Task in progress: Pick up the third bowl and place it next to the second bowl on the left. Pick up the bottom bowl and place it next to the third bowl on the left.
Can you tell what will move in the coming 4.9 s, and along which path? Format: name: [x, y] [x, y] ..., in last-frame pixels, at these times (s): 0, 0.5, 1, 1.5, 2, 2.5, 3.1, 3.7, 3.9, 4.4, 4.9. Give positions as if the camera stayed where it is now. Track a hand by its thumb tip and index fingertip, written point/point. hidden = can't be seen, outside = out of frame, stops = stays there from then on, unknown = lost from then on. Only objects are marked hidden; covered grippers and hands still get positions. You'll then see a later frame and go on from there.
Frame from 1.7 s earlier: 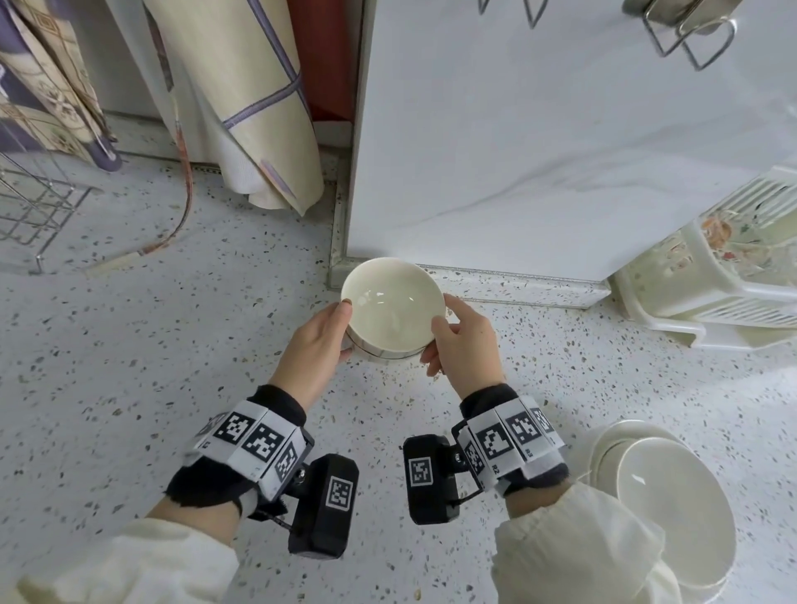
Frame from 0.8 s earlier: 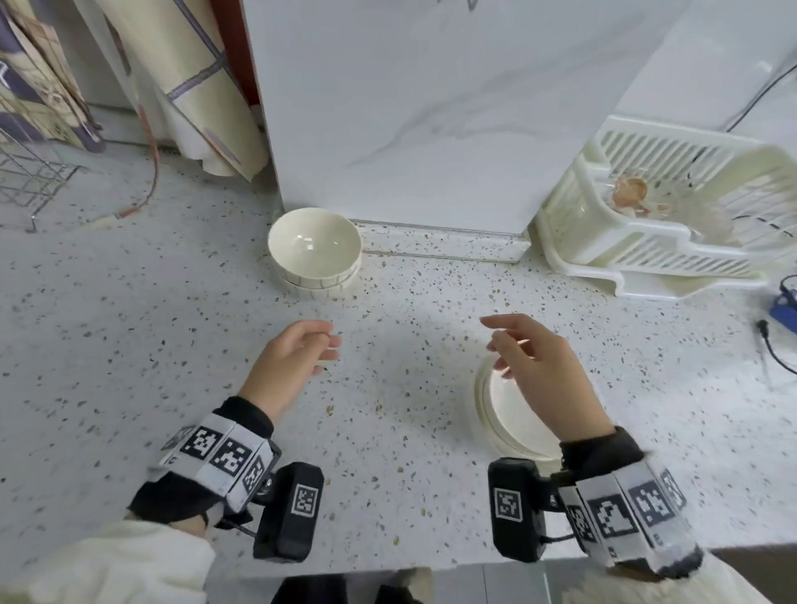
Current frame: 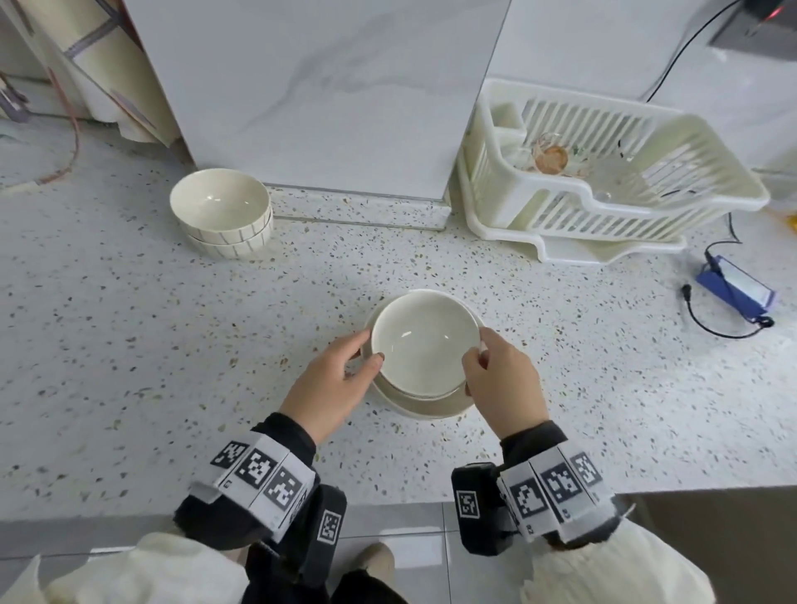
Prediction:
small white bowl: [426, 342] [381, 268] [319, 240] [330, 236] [330, 225] [321, 226] stops
small white bowl: hidden [417, 338] [417, 338] [417, 338] [417, 338] [417, 338] [416, 351] [428, 282] [377, 227] [328, 198] [324, 204]
left hand: [384, 351]/[378, 316] [324, 273]/[336, 254] [289, 251]/[291, 218] [303, 243]/[304, 216] [306, 238]/[300, 211] [292, 269]/[308, 269] [384, 361]/[379, 320] [348, 282]/[359, 275] [300, 218]/[326, 221] [295, 210]/[292, 189] [296, 213]/[299, 188]
right hand: [474, 348]/[462, 341] [437, 278]/[420, 266] [354, 254]/[352, 251] [353, 252]/[362, 242] [337, 243]/[351, 226] [384, 250]/[375, 236] [453, 355]/[460, 325] [484, 289]/[470, 265] [430, 236]/[422, 217] [376, 214]/[378, 205] [371, 219]/[370, 209]

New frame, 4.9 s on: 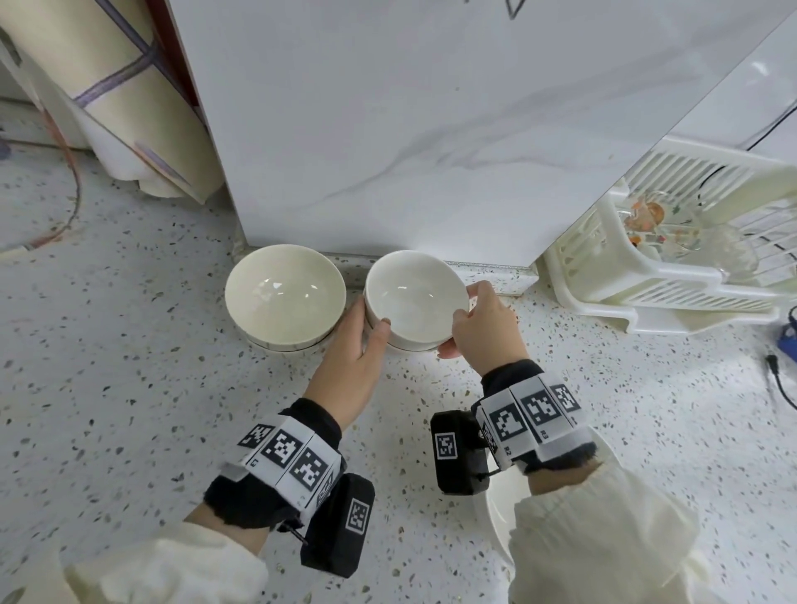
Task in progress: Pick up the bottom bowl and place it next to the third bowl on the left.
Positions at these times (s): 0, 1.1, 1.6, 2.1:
large white bowl: [508, 504] [508, 504] [541, 434] [528, 331]
left hand: [390, 318]/[387, 279] [502, 472]/[480, 432] [516, 455]/[488, 420] [510, 362]/[481, 325]
right hand: [469, 310]/[460, 291] [609, 438]/[597, 416] [609, 449]/[587, 436] [586, 360]/[565, 335]

